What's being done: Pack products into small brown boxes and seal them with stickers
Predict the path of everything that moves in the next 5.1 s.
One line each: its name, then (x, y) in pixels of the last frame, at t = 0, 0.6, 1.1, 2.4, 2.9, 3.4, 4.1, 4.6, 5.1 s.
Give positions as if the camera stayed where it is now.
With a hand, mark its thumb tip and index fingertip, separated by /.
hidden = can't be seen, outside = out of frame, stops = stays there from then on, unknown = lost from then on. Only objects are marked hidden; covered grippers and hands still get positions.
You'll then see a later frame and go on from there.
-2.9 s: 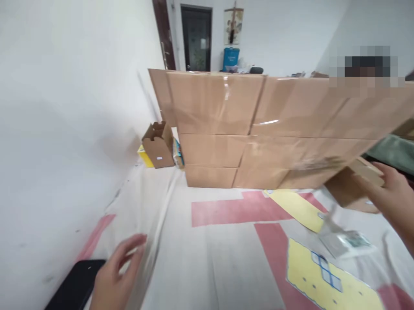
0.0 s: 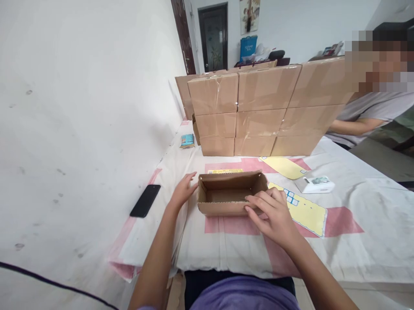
small brown cardboard box: (232, 194) (240, 190) (230, 190) hidden hidden (226, 183) (236, 192) (266, 201) (251, 190)
left hand: (196, 186)/(196, 174) (179, 189)/(178, 187) (201, 146)/(199, 145) unknown
right hand: (251, 206)/(247, 202) (258, 201)/(256, 194) (246, 203)/(241, 195) unknown

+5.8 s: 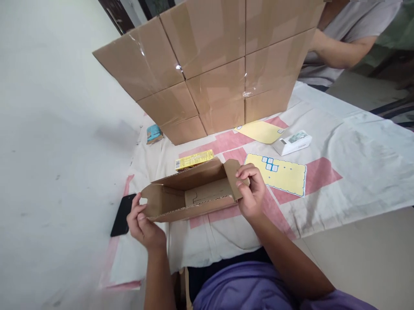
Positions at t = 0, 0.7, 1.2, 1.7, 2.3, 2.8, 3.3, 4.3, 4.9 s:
small brown cardboard box: (193, 191) (190, 196) (188, 200) (189, 215) (189, 208) (181, 211) (184, 207) (183, 203) (181, 204)
yellow snack box: (195, 160) (194, 161) (139, 145) (181, 189) (188, 206) (187, 209) (185, 204) (189, 208) (190, 207)
left hand: (143, 212)/(148, 207) (183, 170)/(181, 157) (141, 161)/(135, 154) (160, 215)/(141, 195) (162, 222)/(170, 202) (164, 225)/(167, 206) (167, 218)/(163, 212) (171, 213)/(161, 215) (172, 216)/(161, 217)
right hand: (239, 182)/(242, 182) (242, 178)/(239, 176) (239, 178)/(237, 171) (238, 181)/(235, 175) (233, 190)/(231, 182) (227, 205)/(223, 196) (225, 208)/(221, 198) (225, 203)/(222, 196) (224, 205)/(220, 193)

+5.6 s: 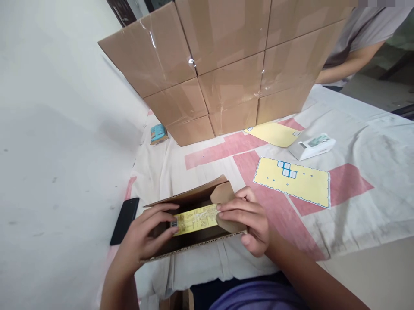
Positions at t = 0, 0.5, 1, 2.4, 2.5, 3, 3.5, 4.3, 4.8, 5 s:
small brown cardboard box: (193, 220) (189, 218) (192, 219) (198, 209) (198, 210) (196, 211) (199, 189) (192, 190) stops
yellow snack box: (197, 220) (197, 183) stops
white tape dispenser: (312, 146) (312, 146) (312, 146) (312, 146) (312, 146) (312, 146) (313, 148) (314, 143) (307, 142) (303, 144)
left hand: (172, 227)/(172, 224) (132, 285)/(118, 239) (158, 261)/(150, 231) (163, 219)/(146, 198) (163, 220)/(164, 204) (221, 227)/(210, 200) (213, 197)/(210, 176) (315, 160)/(298, 142) (310, 156)/(300, 147) (314, 153)/(296, 138)
right hand: (243, 237)/(219, 217) (236, 220)/(218, 221) (235, 239)/(217, 231) (235, 208)/(227, 183) (237, 209)/(225, 195) (271, 187)/(258, 181) (329, 143)/(318, 139) (305, 143)/(311, 146) (303, 138)/(308, 144) (303, 140)/(307, 144)

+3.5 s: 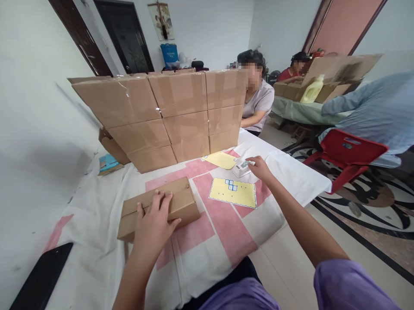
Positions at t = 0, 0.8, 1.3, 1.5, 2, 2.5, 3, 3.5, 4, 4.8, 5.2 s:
small brown cardboard box: (159, 211) (152, 215) stops
white tape dispenser: (243, 168) (241, 164) (237, 164) (236, 165) (235, 163) (240, 165) stops
left hand: (172, 214)/(170, 194) (244, 176)/(234, 164) (242, 173)/(236, 167) (243, 171)/(233, 162) (239, 166)/(237, 165) (236, 168)/(236, 169) (235, 167)/(233, 168) (233, 168)/(230, 170) (227, 169)/(225, 172) (227, 165)/(225, 172) (229, 165)/(227, 173)
right hand: (248, 164)/(244, 162) (237, 165)/(240, 166) (235, 162)/(239, 165) (236, 163)/(239, 165) (234, 162)/(238, 166) (241, 158)/(239, 158) stops

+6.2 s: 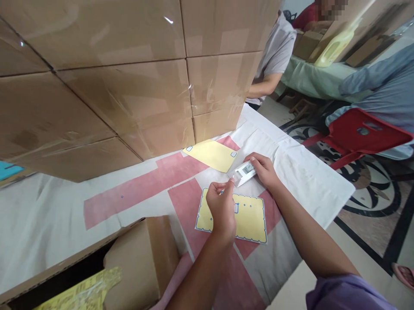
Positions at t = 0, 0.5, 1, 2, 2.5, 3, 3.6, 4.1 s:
small brown cardboard box: (97, 276) (97, 276) (97, 276) (97, 276) (97, 276) (97, 276) (117, 263) (128, 254)
white tape dispenser: (244, 173) (244, 172) (244, 173) (248, 178) (242, 185) stops
strip of clear tape: hidden hidden (227, 186) (224, 195) (227, 188) (226, 227) hidden outside
left hand: (232, 177)/(225, 189) (226, 178)/(220, 188) (227, 182)/(223, 190) (231, 188)/(223, 196) (225, 190)/(221, 198) (216, 246)/(216, 234) outside outside
right hand: (250, 157)/(245, 164) (250, 157)/(246, 164) (252, 156)/(245, 164) (255, 164)/(251, 157) (233, 187)/(232, 183) (232, 226)/(228, 225) unknown

